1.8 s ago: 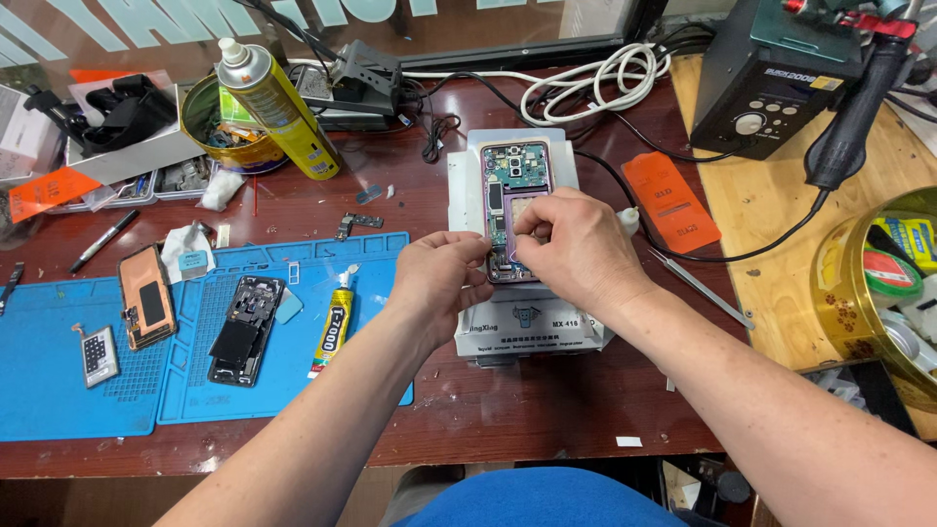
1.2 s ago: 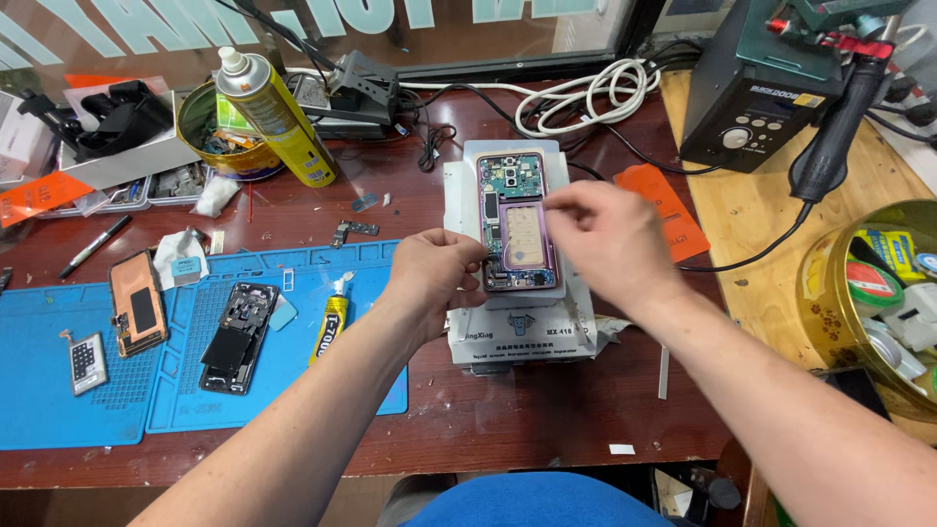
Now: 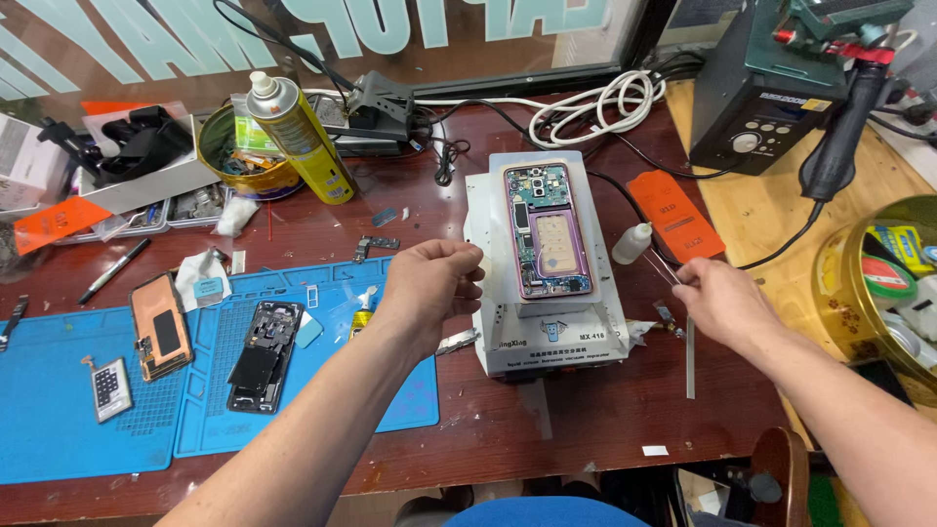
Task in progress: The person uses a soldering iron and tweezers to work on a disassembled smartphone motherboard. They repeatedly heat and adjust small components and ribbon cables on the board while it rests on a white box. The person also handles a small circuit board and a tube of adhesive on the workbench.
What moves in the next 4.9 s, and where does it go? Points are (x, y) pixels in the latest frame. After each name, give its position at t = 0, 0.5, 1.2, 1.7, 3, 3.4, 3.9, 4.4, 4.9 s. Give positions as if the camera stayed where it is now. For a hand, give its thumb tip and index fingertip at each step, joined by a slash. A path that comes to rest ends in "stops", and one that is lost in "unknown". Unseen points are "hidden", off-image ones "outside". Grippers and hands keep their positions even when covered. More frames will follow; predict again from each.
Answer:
silver metal tweezers: (669, 272) (645, 206) (604, 214) (606, 209) (625, 217) (622, 231) (618, 234) (628, 233) (660, 226)
left hand: (477, 255)/(472, 257) (507, 257)/(498, 259) (517, 252)/(503, 254) (515, 251)/(503, 254) (502, 257)/(499, 249) (517, 255)/(504, 247) (517, 258)/(506, 247) stops
right hand: (677, 288)/(682, 275) (640, 198)/(618, 192) (558, 224)/(557, 219) (556, 222)/(555, 221) (568, 223)/(565, 223) (550, 243)/(552, 237) (542, 245)/(546, 239) (542, 246)/(545, 240) (553, 237)/(553, 232)

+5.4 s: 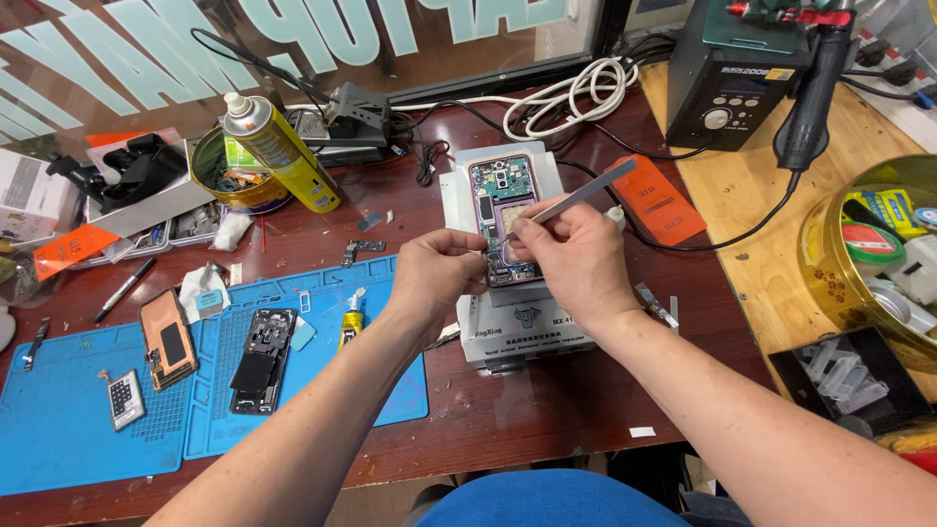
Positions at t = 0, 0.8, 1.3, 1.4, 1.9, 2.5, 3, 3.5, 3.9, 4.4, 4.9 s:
silver metal tweezers: (571, 199) (568, 201) (566, 201) (566, 201) (569, 199) (567, 195) (570, 194) (576, 191) (554, 232) (542, 291) (548, 269)
right hand: (518, 223)/(520, 218) (515, 225)/(517, 221) (516, 224)/(515, 219) (517, 226)/(516, 221) (516, 223)/(518, 217) (516, 216)/(517, 214) (521, 214)/(521, 213) (521, 216)/(523, 212) (508, 251)/(508, 238) (506, 276)/(505, 261) (510, 271)/(513, 256)

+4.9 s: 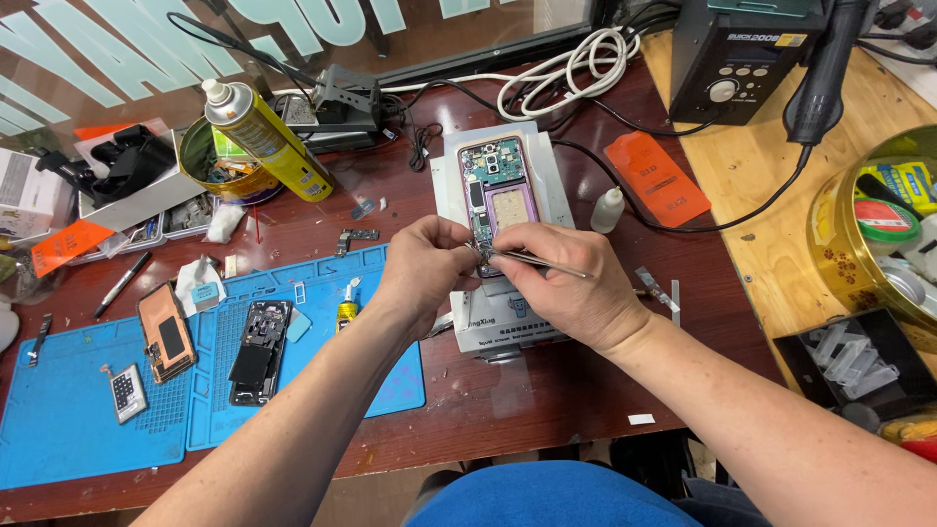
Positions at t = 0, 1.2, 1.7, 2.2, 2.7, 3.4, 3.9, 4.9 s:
silver metal tweezers: (539, 262) (563, 232) (568, 217) (564, 207) stops
right hand: (498, 265)/(502, 249) (510, 239)/(515, 226) (507, 228)/(509, 218) stops

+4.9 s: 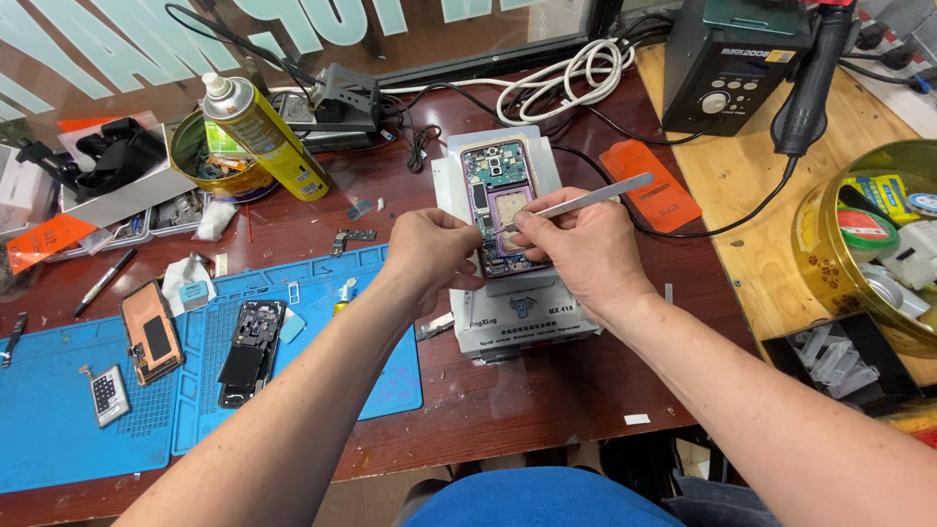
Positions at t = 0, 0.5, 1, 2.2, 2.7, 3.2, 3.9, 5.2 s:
left hand: (483, 236)/(473, 239) (482, 237)/(473, 239) (477, 245)/(475, 237) (479, 239)/(475, 238) (484, 240)/(479, 240) (479, 239)/(478, 240) (475, 261)/(476, 232) (493, 280)/(494, 270)
right hand: (518, 218)/(521, 215) (517, 219)/(520, 216) (519, 219)/(522, 215) (524, 220)/(526, 216) (519, 219)/(522, 216) (521, 219)/(523, 216) (519, 223)/(520, 221) (530, 244)/(533, 244)

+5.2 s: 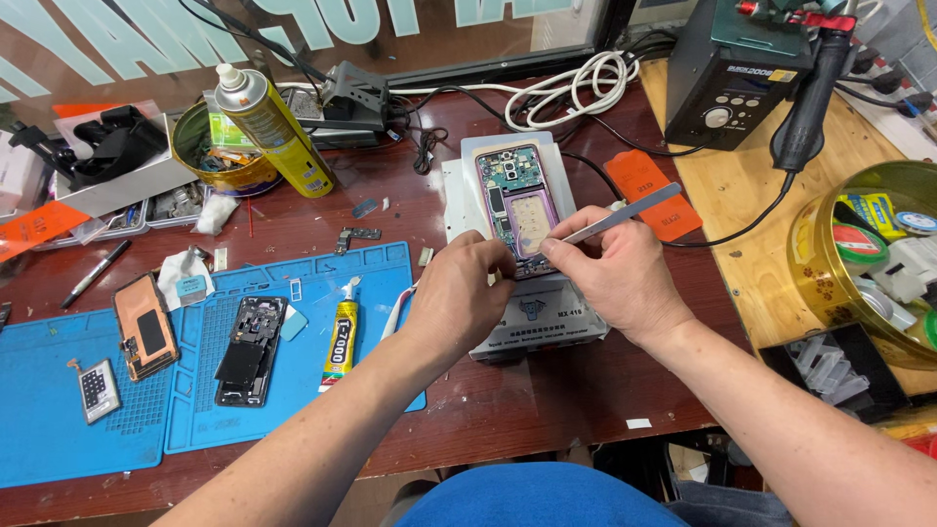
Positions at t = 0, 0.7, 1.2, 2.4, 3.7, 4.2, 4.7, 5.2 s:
silver metal tweezers: (608, 222) (603, 224) (606, 229) (616, 229) (637, 255) (637, 255) hidden hidden
brass precision screwdriver: hidden hidden hidden hidden (622, 278) (633, 181) (559, 211) (569, 189)
left hand: (507, 283)/(508, 273) (518, 288)/(492, 236) (520, 286)/(493, 237) (510, 283)/(512, 274) (512, 292)/(497, 270) (425, 192)/(425, 177) (439, 175)/(443, 172) (416, 184)/(411, 175)
right hand: (548, 248)/(549, 249) (540, 250)/(543, 252) (540, 253)/(542, 253) (550, 247)/(551, 244) (638, 286)/(643, 278) (687, 140)/(660, 167) (596, 176)/(568, 200) (578, 178)/(587, 167)

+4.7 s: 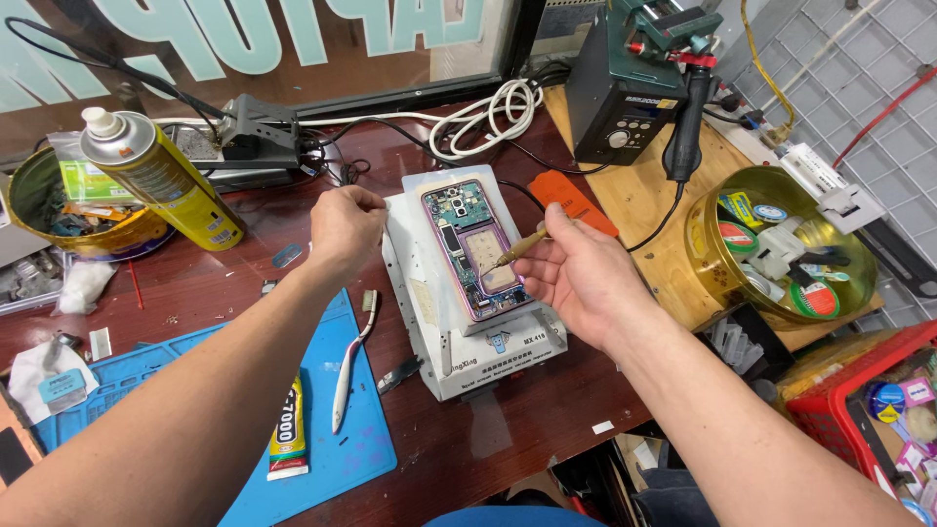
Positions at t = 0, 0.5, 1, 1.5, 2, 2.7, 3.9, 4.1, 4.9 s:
brass precision screwdriver: (524, 244) (535, 223) (514, 185) (530, 183) (535, 200) (527, 207) (530, 257) (528, 258) (483, 278)
left hand: (377, 214)/(380, 210) (360, 229)/(352, 219) (421, 255)/(428, 238) (444, 259)/(448, 240) (455, 269)/(457, 257) (442, 257)/(442, 247) (480, 335)/(463, 293) (489, 333)/(477, 298) (490, 326)/(478, 312)
right hand: (556, 208)/(532, 233) (545, 212)/(548, 200) (513, 175)/(535, 121) (538, 176)/(560, 107) (529, 209)/(549, 121) (512, 207)/(538, 146) (521, 264)/(522, 214) (517, 270)/(518, 218) (483, 289)/(467, 259)

